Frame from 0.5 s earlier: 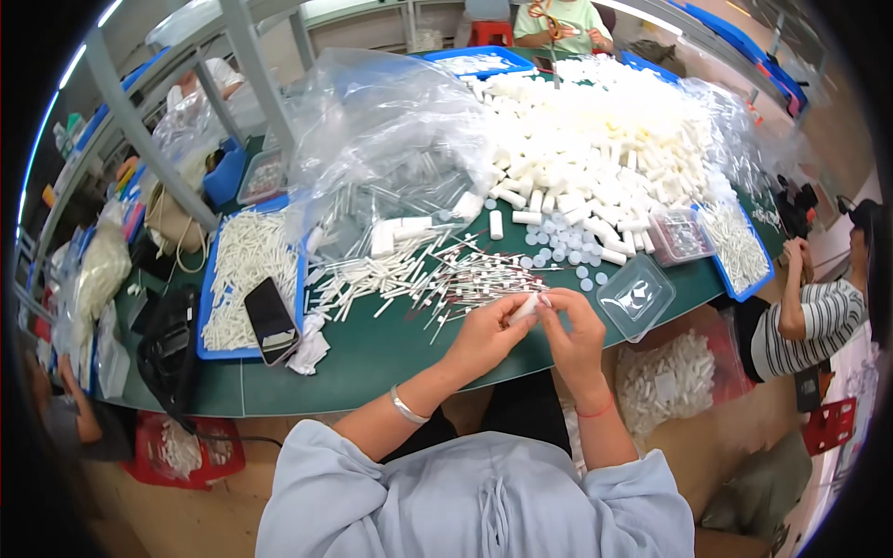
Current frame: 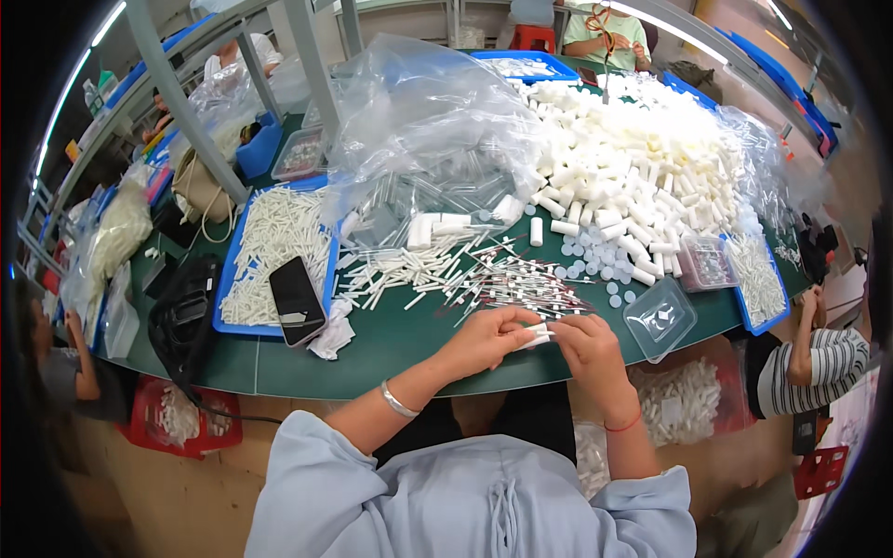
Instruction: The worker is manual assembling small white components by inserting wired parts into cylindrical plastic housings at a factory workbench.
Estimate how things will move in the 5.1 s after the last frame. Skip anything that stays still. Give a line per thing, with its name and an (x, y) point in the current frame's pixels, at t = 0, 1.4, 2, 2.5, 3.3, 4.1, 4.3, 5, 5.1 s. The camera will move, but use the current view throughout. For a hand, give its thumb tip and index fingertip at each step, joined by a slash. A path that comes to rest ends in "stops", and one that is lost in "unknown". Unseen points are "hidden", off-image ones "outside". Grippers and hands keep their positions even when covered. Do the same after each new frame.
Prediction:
white cylindrical housing: (534, 335) (531, 332) (548, 314) (527, 361) (549, 410) (553, 401) stops
left hand: (531, 334)/(536, 321) (408, 230)/(403, 222) (483, 287)/(487, 265) (537, 368)/(529, 358) (543, 390)/(567, 403) (537, 390)/(559, 388) stops
right hand: (563, 337)/(557, 324) (528, 343)/(534, 323) (546, 326)/(548, 307) (545, 372)/(541, 350) (564, 420)/(570, 399) (546, 397)/(554, 400) (543, 396)/(553, 403) (548, 392)/(550, 400) (551, 391)/(549, 400)

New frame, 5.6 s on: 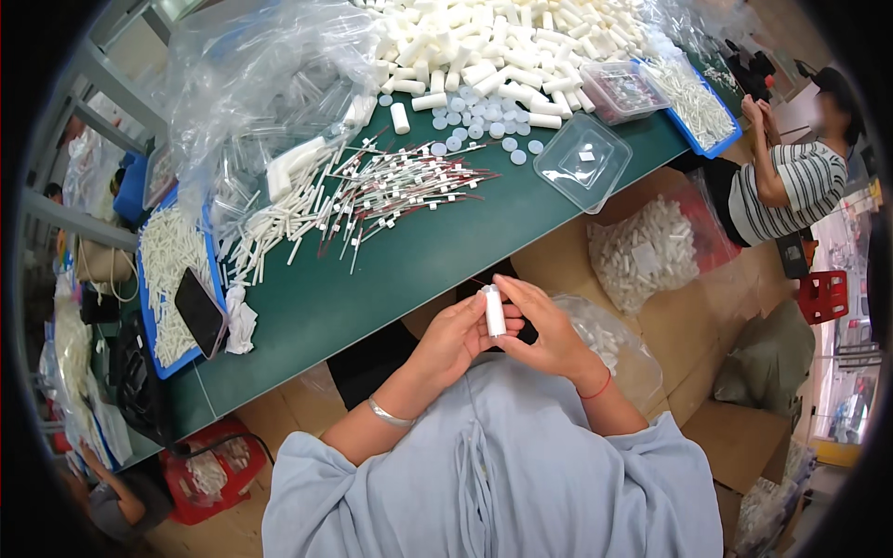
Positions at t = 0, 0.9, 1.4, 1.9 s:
left hand: (476, 289)/(506, 294) (300, 242)/(294, 238) (307, 238)/(301, 240) (315, 235)/(315, 225)
right hand: (501, 339)/(500, 280) (596, 338)/(607, 314) (337, 227)/(331, 224) (341, 179)/(341, 183)

